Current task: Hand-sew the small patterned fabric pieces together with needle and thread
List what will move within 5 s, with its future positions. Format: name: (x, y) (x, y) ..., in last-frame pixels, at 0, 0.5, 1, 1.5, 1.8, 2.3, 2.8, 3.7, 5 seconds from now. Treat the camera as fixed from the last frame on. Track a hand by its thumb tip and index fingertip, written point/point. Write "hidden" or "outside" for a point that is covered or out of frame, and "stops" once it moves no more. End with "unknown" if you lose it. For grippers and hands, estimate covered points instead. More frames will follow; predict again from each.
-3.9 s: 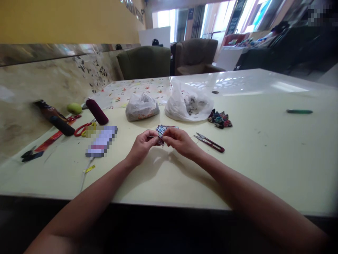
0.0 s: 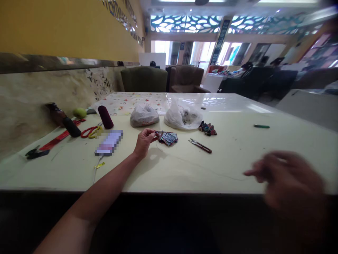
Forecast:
red-handled thread snips: (201, 146) (201, 146) (201, 146) (201, 146) (201, 146) (201, 146) (196, 142) (176, 136) (171, 139)
small folded reddish patterned fabric piece: (157, 135) (163, 139) (164, 141) (163, 139) (158, 136) (154, 134) (158, 135) (161, 137) (163, 140)
left hand: (156, 133)/(154, 133) (161, 136)/(160, 137) (164, 138)/(163, 138) (163, 136)/(162, 136) (157, 133)/(156, 133) (155, 131)/(153, 133) (158, 134)/(156, 134) (165, 139)/(163, 136) (166, 142)/(165, 139)

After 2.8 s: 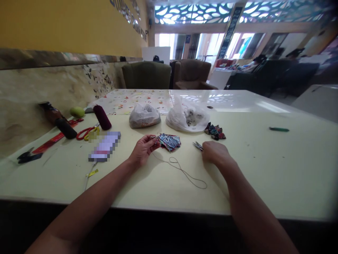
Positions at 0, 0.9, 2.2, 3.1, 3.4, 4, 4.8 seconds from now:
red-handled thread snips: (201, 147) (178, 143) (172, 148) (172, 149) (173, 149) (242, 129) (224, 128)
small folded reddish patterned fabric piece: (157, 140) (160, 143) (162, 148) (162, 148) (163, 149) (162, 144) (161, 142)
left hand: (157, 139)/(155, 138) (165, 146)/(162, 142) (166, 150)/(164, 147) (166, 152)/(164, 148) (166, 153)/(164, 149) (164, 148)/(163, 144) (164, 145)/(161, 139)
right hand: (207, 154)/(205, 153) (178, 141)/(177, 151) (176, 148)/(173, 156) (176, 149)/(174, 158) (176, 149)/(175, 158) (246, 124)/(235, 127) (212, 127)/(213, 129)

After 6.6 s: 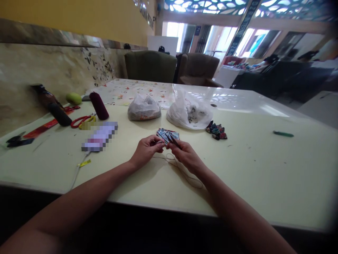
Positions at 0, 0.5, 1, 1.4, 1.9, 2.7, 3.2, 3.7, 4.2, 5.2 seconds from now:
red-handled thread snips: (173, 140) (167, 145) (167, 145) (175, 142) (179, 141) (185, 138) (177, 141) (177, 139) (177, 139) (167, 146)
small folded reddish patterned fabric piece: (160, 143) (157, 141) (156, 141) (161, 143) (165, 145) (167, 141) (164, 145) (165, 145) (159, 139) (157, 137)
left hand: (166, 144)/(164, 144) (162, 143)/(162, 141) (162, 142)/(161, 142) (168, 149)/(164, 139) (170, 155)/(169, 139) (167, 147)/(167, 137) (165, 142)/(166, 144) (165, 141)/(166, 143) (161, 138)/(157, 132) (157, 134)/(155, 132)
right hand: (169, 144)/(168, 149) (166, 151)/(166, 156) (166, 151)/(165, 157) (167, 147)/(166, 146) (169, 144)/(170, 145) (175, 141)/(183, 144) (167, 144)/(174, 150) (169, 142)/(173, 148) (169, 144)/(171, 147) (167, 143)/(164, 154)

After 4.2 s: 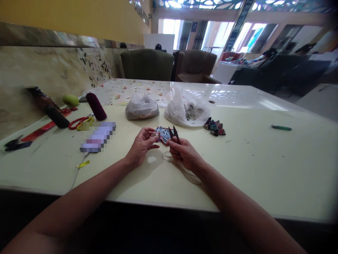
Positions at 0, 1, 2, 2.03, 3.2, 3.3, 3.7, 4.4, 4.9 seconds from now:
red-handled thread snips: (175, 136) (164, 144) (164, 142) stops
right hand: (167, 142)/(169, 145) (164, 141)/(163, 152) (164, 144)/(165, 151) stops

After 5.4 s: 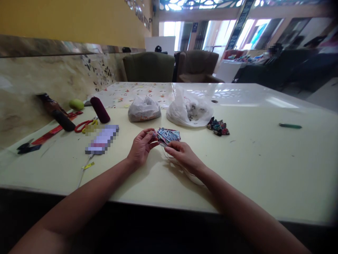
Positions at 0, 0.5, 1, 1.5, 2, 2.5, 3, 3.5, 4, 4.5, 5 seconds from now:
small folded reddish patterned fabric piece: (155, 135) (157, 137) (160, 139) (161, 139) (155, 136) (153, 135) (153, 135) (157, 137) (159, 139) stops
left hand: (154, 132)/(153, 130) (156, 133)/(154, 131) (158, 136)/(158, 134) (159, 136)/(159, 134) (154, 133)/(153, 132) (154, 132)/(152, 130) (153, 132)/(151, 130) (157, 135)/(155, 133) (158, 135)/(157, 135) stops

